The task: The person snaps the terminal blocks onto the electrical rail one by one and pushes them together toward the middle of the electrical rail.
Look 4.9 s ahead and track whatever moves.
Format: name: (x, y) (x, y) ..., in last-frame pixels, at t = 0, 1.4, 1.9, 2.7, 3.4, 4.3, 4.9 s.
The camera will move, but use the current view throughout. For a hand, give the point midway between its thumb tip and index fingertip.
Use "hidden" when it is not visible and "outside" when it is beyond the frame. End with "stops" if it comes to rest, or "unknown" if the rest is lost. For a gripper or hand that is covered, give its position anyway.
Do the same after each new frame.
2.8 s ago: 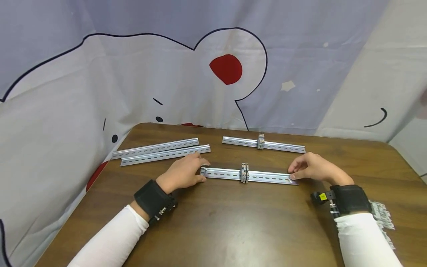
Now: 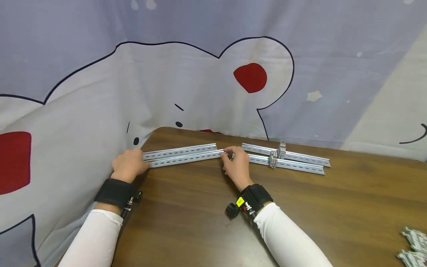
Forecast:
slotted metal rail: hidden (183, 179) (244, 197) (276, 201) stops

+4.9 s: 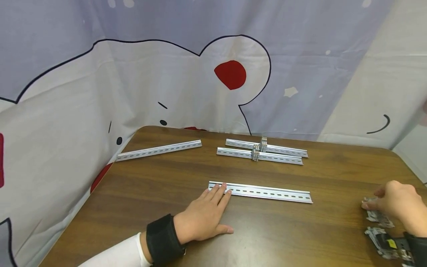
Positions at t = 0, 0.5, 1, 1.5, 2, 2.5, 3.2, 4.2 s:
gray terminal block: (371, 205) (366, 193) (349, 188) (321, 194) (312, 195) (310, 195) (311, 195) (283, 191)
right hand: (364, 203) (359, 189) (342, 183) (314, 187) (307, 188) (304, 186) (305, 186) (282, 190)

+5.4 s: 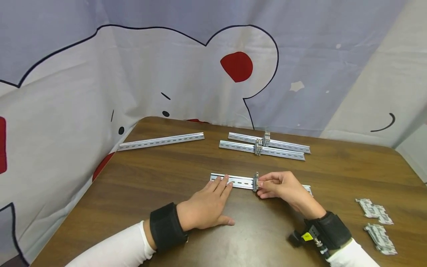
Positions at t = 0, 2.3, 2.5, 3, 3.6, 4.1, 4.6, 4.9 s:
gray terminal block: (368, 208) (357, 193) (350, 189) (332, 188) (312, 191) stops
right hand: (255, 182) (351, 188) (344, 184) (324, 183) (306, 186) (305, 184) stops

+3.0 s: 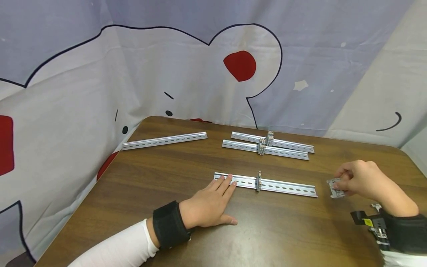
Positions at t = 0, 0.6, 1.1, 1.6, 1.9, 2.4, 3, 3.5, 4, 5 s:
gray terminal block: (336, 188) (316, 191) (314, 190) (314, 190) (315, 190) (309, 188) (293, 185) (274, 181) (264, 180) (258, 179)
right hand: (328, 183) (310, 186) (309, 184) (307, 182) (307, 182) (309, 187) (291, 184) (273, 181) (263, 179) (265, 173)

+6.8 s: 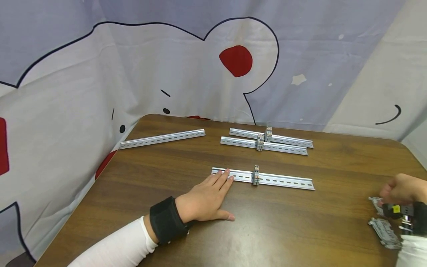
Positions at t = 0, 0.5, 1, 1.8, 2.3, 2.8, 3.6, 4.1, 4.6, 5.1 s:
gray terminal block: hidden (363, 192) (340, 175) (335, 176) (322, 182) (314, 182) (312, 182) (312, 183) (311, 182) (303, 180)

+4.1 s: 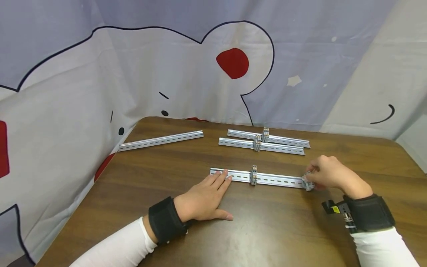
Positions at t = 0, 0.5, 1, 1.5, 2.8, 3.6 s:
gray terminal block: (309, 182) (308, 181) (300, 179) (288, 178) (256, 175) (255, 175)
right hand: (300, 177) (304, 176) (297, 175) (284, 173) (254, 170) (270, 176)

